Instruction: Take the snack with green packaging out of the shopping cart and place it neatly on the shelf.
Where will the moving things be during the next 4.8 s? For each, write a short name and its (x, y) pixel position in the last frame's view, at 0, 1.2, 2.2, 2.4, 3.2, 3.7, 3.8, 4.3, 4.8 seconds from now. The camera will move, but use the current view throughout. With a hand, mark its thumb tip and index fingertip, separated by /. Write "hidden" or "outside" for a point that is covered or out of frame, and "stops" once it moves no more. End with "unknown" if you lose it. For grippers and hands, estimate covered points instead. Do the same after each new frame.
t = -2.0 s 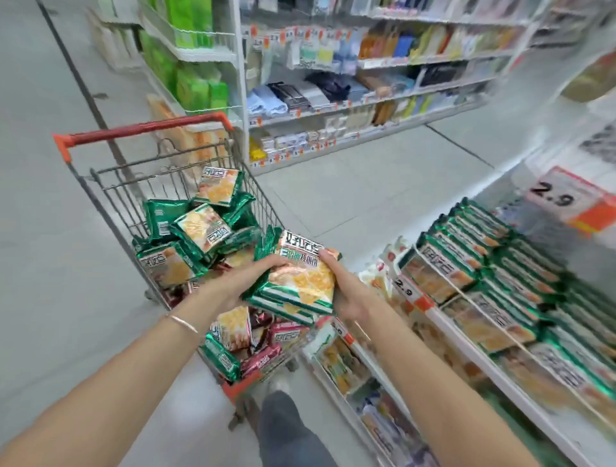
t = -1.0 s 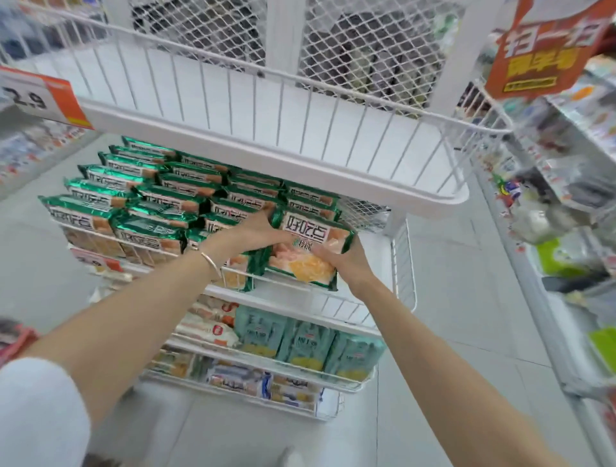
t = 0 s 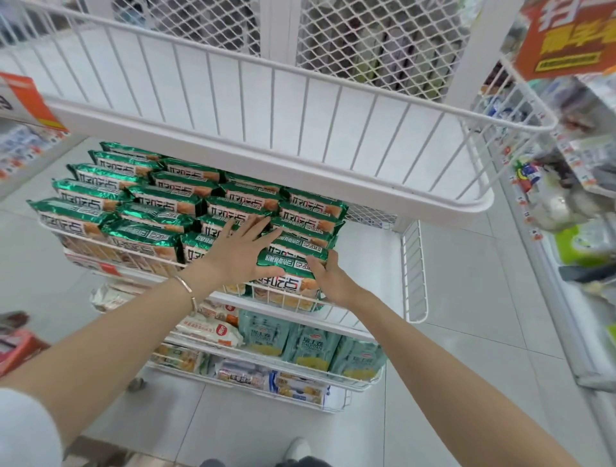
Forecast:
left hand: (286, 272)/(282, 226) (32, 300)/(44, 289) outside outside outside outside outside outside outside
right hand: (308, 255)/(325, 247) (192, 273)/(192, 271) outside outside outside outside outside outside outside

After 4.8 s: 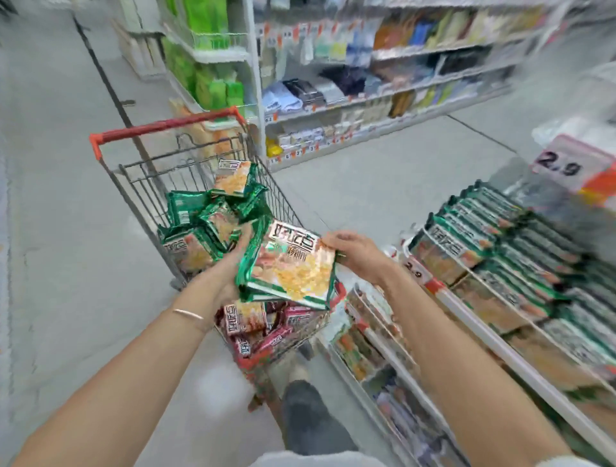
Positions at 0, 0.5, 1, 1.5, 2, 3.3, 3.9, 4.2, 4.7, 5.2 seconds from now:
green biscuit pack: (279, 281) (521, 396) outside outside outside outside stops
green biscuit pack: (292, 263) (566, 388) outside outside outside outside stops
green biscuit pack: (189, 251) (189, 251) (189, 251) (189, 251) (189, 251) (189, 251) (189, 251) (189, 251) (183, 249) (193, 213)
left hand: (256, 234)/(278, 268) outside/(552, 396) outside outside outside (465, 390)/(459, 359) (180, 330)/(186, 326) (149, 276)/(156, 273) (142, 251)/(145, 250) (178, 192)/(177, 214)
right hand: (322, 243)/(319, 249) outside/(601, 374) outside outside outside (573, 443)/(576, 394) (273, 330)/(274, 314) (230, 265)/(229, 253) (187, 237)/(195, 231) (225, 161)/(237, 154)

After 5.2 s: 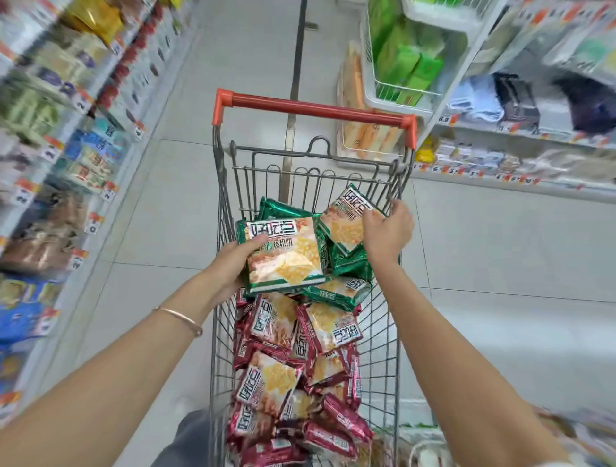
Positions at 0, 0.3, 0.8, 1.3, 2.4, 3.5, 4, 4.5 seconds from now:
green biscuit pack: (283, 254) (263, 263) (288, 352) outside hidden hidden hidden hidden
green biscuit pack: (350, 219) (353, 215) (299, 310) outside hidden hidden hidden hidden
left hand: (274, 238)/(264, 248) (254, 245)/(257, 254) (271, 283)/(288, 323) outside unknown
right hand: (363, 210)/(385, 204) (375, 217)/(390, 209) (317, 299)/(307, 321) outside unknown

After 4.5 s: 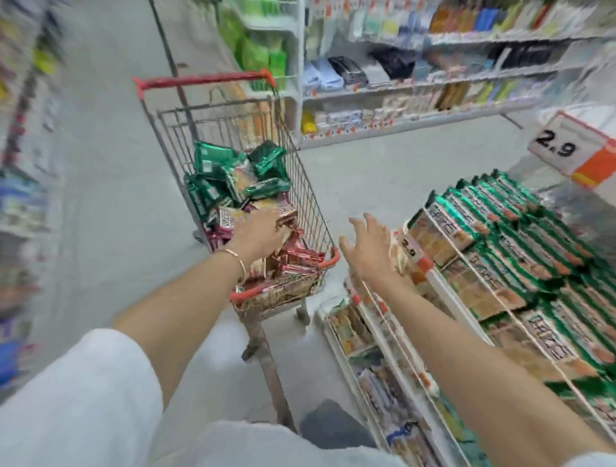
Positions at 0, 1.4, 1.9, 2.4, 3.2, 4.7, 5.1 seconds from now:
green biscuit pack: (267, 189) (251, 183) (223, 183) (219, 180) (242, 240) outside outside
green biscuit pack: (267, 157) (267, 157) (268, 157) (269, 146) (288, 232) outside outside
left hand: (284, 229)/(274, 216) (247, 169)/(246, 195) (214, 169)/(222, 191) (214, 159)/(214, 190) (237, 184)/(246, 217) outside outside
right hand: (341, 240)/(351, 223) (262, 174)/(260, 178) (282, 179)/(268, 151) (284, 133)/(281, 136) (273, 215)/(273, 167) outside outside

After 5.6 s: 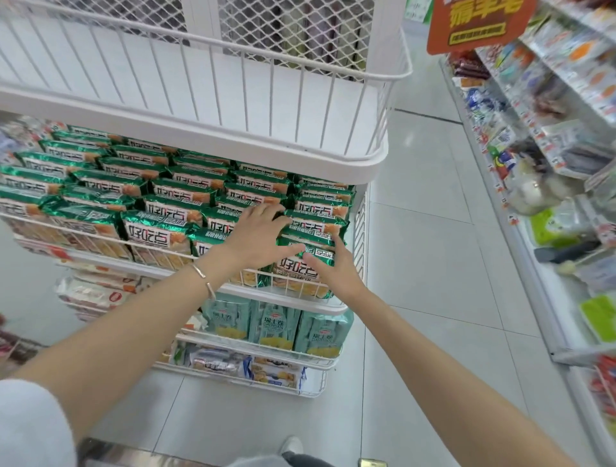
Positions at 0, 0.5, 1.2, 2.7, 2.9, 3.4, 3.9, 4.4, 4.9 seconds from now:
green biscuit pack: (302, 270) (298, 273) (292, 277) stops
left hand: (304, 248)/(292, 215) (294, 256)/(296, 220) (289, 261)/(283, 224) outside outside outside outside outside outside
right hand: (301, 249)/(329, 229) (311, 250)/(328, 231) (295, 261)/(300, 236) outside outside outside outside outside outside

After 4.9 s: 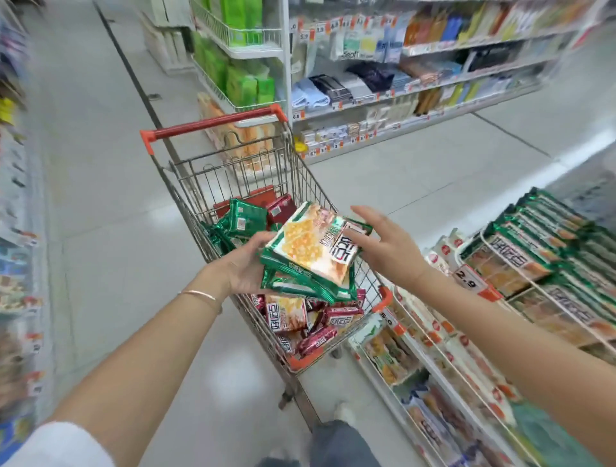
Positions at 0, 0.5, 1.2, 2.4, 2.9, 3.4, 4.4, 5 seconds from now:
green biscuit pack: (303, 274) (397, 299) (535, 319) outside outside hidden hidden hidden
green biscuit pack: (317, 245) (414, 284) (524, 301) outside outside outside hidden hidden
green biscuit pack: (247, 219) (247, 219) (247, 219) (247, 219) (247, 219) (247, 219) (244, 218) (192, 219)
green biscuit pack: (228, 245) (228, 245) (228, 245) (228, 245) (228, 245) (228, 245) (228, 245) (234, 231)
left hand: (289, 238)/(302, 256) (375, 238)/(392, 274) (524, 289)/(515, 303) outside (526, 239)/(520, 214) (305, 263)/(298, 256) (211, 225)/(204, 217) (176, 213)/(183, 218)
right hand: (354, 245)/(344, 229) (432, 285)/(431, 247) (535, 298)/(520, 313) outside (583, 268)/outside (365, 288)/(371, 262) (243, 218)/(247, 207) (244, 207)/(243, 205)

